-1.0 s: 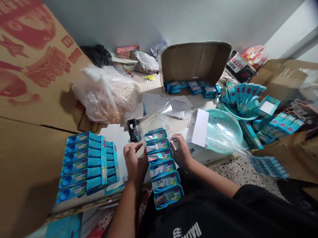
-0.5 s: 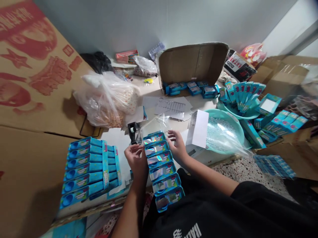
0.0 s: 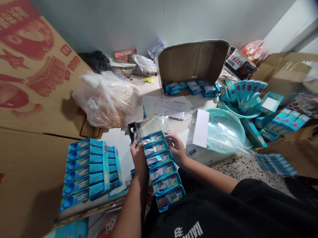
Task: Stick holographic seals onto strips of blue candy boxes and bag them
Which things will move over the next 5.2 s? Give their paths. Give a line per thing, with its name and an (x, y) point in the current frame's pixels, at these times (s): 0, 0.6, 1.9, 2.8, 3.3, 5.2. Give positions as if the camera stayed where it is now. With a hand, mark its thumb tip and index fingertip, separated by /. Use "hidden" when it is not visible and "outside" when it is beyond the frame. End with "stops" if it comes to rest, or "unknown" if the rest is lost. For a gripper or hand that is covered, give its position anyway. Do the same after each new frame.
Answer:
left hand: (143, 141)/(138, 140) (145, 147)/(141, 150) (142, 146)/(141, 143) (139, 158)/(139, 155) (143, 154)/(137, 152) (148, 152)/(146, 147)
right hand: (167, 139)/(164, 138) (167, 143)/(165, 135) (167, 137)/(163, 138) (168, 141)/(165, 143) (162, 141)/(160, 140) (171, 144)/(166, 144)

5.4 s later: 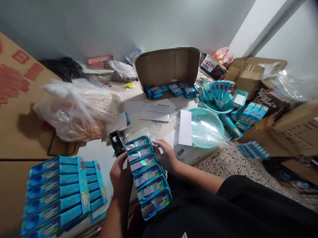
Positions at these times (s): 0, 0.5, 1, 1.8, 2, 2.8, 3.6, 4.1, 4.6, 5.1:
strip of blue candy boxes: (147, 176) (147, 175) (147, 175) (148, 173) (147, 173) (148, 171) (149, 169) (150, 172) (152, 174) (148, 170)
clear plastic bag: (141, 132) (140, 132) (139, 132) (137, 131) (137, 131) (135, 130) (136, 133) (141, 146) (144, 152) (142, 156)
left hand: (131, 158)/(131, 152) (133, 156)/(132, 152) (133, 161)/(131, 159) (127, 157)/(127, 152) (128, 157)/(129, 153) (133, 161)/(133, 158) (135, 164)/(132, 163) (141, 190)/(137, 188) (144, 209)/(146, 201) (141, 197)/(134, 191)
right hand: (155, 147)/(150, 144) (155, 147)/(151, 147) (155, 147)/(152, 149) (152, 142)/(150, 145) (152, 143)/(150, 146) (153, 147)/(151, 142) (156, 148)/(155, 150) (164, 167)/(166, 172) (174, 180)/(175, 182) (166, 169)/(157, 163)

